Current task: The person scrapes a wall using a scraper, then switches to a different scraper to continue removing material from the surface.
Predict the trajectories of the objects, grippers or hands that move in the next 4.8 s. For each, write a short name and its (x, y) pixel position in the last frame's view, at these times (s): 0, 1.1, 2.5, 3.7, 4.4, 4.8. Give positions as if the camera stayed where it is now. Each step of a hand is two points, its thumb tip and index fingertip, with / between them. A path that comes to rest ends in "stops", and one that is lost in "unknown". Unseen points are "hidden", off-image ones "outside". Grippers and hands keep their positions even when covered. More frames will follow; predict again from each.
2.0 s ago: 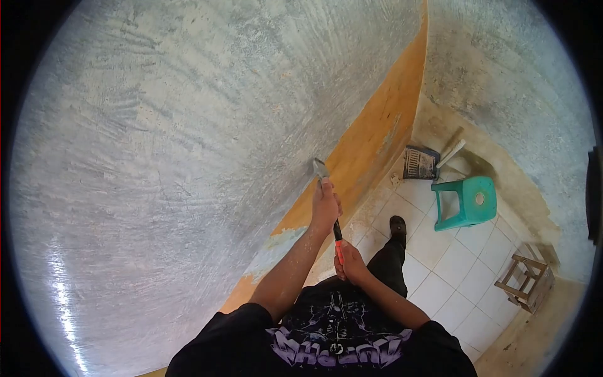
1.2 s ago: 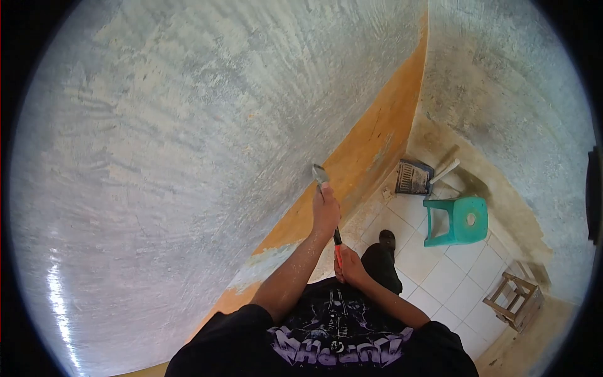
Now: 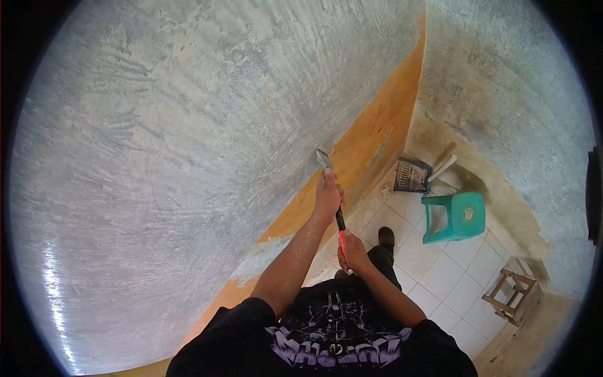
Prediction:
long scraper with black and orange handle: (337, 207) (334, 210) (350, 188) (366, 173) (360, 179) (363, 172)
left hand: (326, 171)/(335, 180) (325, 173)/(333, 181) (344, 150)/(351, 160) (357, 135)/(364, 146) (351, 139)/(360, 150) (353, 133)/(362, 145)
right hand: (347, 232)/(340, 246) (344, 234)/(338, 250) (359, 212)/(352, 230) (377, 199)/(372, 216) (371, 204)/(366, 222) (371, 197)/(364, 215)

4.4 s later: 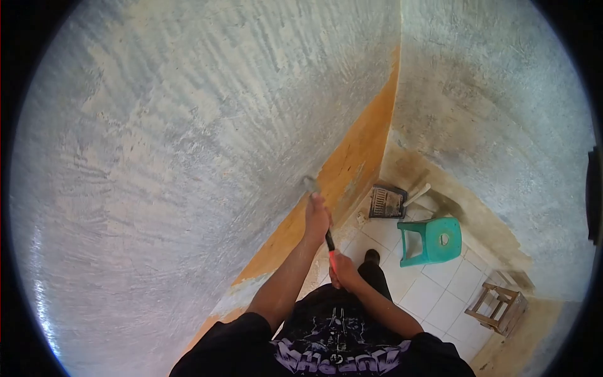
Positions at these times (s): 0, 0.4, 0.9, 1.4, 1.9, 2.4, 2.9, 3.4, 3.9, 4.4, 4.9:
long scraper with black and orange handle: (325, 228) (327, 222) (326, 225) (327, 224) (337, 207) (334, 216) (336, 212) (350, 195) (370, 166) (378, 160) (339, 216)
left hand: (315, 190)/(325, 200) (317, 185)/(327, 194) (314, 189)/(324, 196) (319, 189)/(326, 197) (331, 169)/(337, 179) (325, 179)/(333, 189) (327, 176)/(335, 186) (341, 158)/(348, 169) (362, 131)/(368, 143) (368, 123)/(374, 134) (323, 179)/(333, 187)
right hand: (336, 251)/(333, 267) (336, 245)/(330, 261) (336, 249)/(327, 257) (336, 248)/(326, 256) (346, 232)/(335, 240) (344, 240)/(334, 249) (346, 237)/(336, 249) (361, 219)/(351, 232) (381, 190)/(370, 202) (389, 185)/(379, 195) (352, 239)/(344, 250)

